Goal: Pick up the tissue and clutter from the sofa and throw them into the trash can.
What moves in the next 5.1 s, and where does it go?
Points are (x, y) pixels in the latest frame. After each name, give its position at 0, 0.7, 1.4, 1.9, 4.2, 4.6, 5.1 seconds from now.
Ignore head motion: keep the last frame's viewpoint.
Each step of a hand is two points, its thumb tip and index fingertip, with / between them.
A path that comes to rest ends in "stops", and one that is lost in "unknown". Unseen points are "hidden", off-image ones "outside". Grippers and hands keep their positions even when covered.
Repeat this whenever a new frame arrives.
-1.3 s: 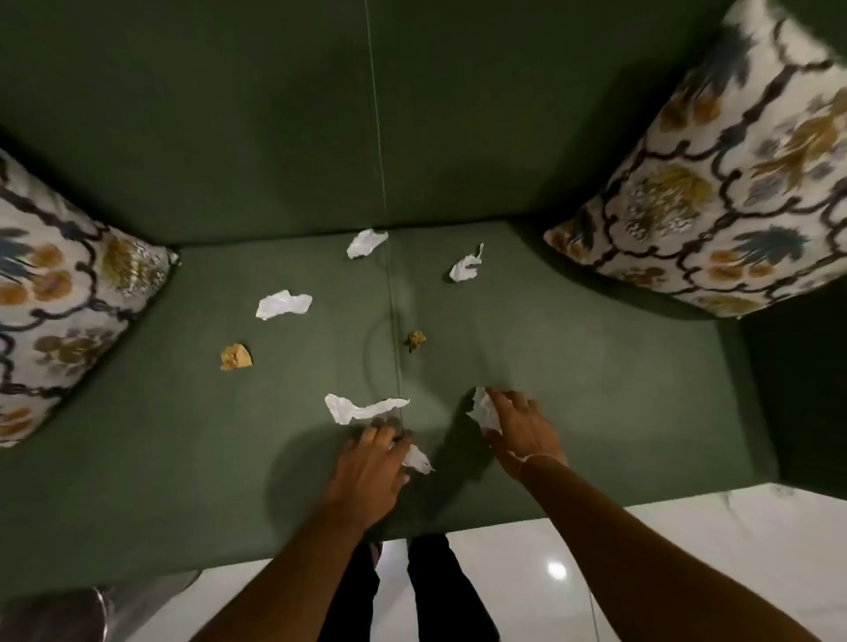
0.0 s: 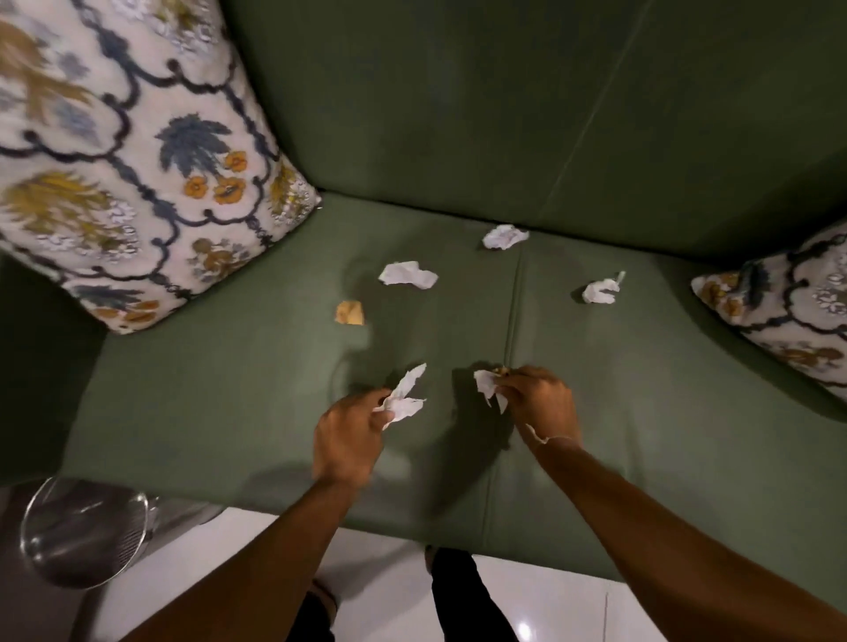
long white tissue: (406, 384) (52, 541) hidden hidden hidden hidden hidden
crumpled white tissue: (488, 387) (74, 544) hidden hidden hidden hidden hidden
orange-brown scrap: (349, 312) (349, 312) (349, 312) (349, 312) (136, 553) (190, 491) (190, 491)
flat white tissue: (408, 275) (408, 275) (408, 275) (408, 275) (47, 551) (34, 549) hidden
crumpled white tissue: (504, 237) (504, 237) (504, 237) (504, 237) (63, 544) hidden hidden
twisted white tissue: (602, 290) (602, 290) (602, 290) (602, 290) (80, 558) hidden hidden
left hand: (390, 409)/(390, 397) (45, 553)/(43, 571) outside/(16, 567) (239, 400)/(249, 392) (32, 575)/(31, 594) (24, 566)/(42, 565) outside/(24, 530)
right hand: (505, 390)/(499, 387) (87, 546)/(80, 548) (96, 532)/(98, 518) (392, 407)/(383, 381) (90, 550)/(81, 552) (73, 529)/(109, 510) (96, 493)/(106, 472)

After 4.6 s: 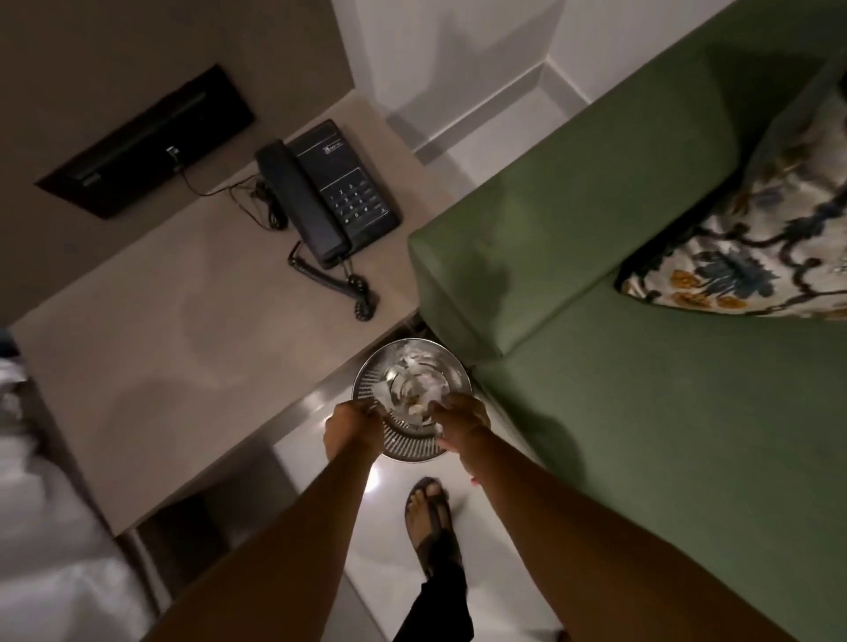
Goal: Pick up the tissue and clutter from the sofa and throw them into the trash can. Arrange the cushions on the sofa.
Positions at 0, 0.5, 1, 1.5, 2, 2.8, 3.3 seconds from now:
floral patterned cushion: (774, 225) (774, 225) (841, 178) outside outside outside outside
left hand: (380, 406)/(378, 410) (458, 415)/(460, 405) (798, 284)/(715, 220) outside outside outside outside
right hand: (422, 405)/(435, 403) (546, 429)/(543, 408) outside outside outside outside outside

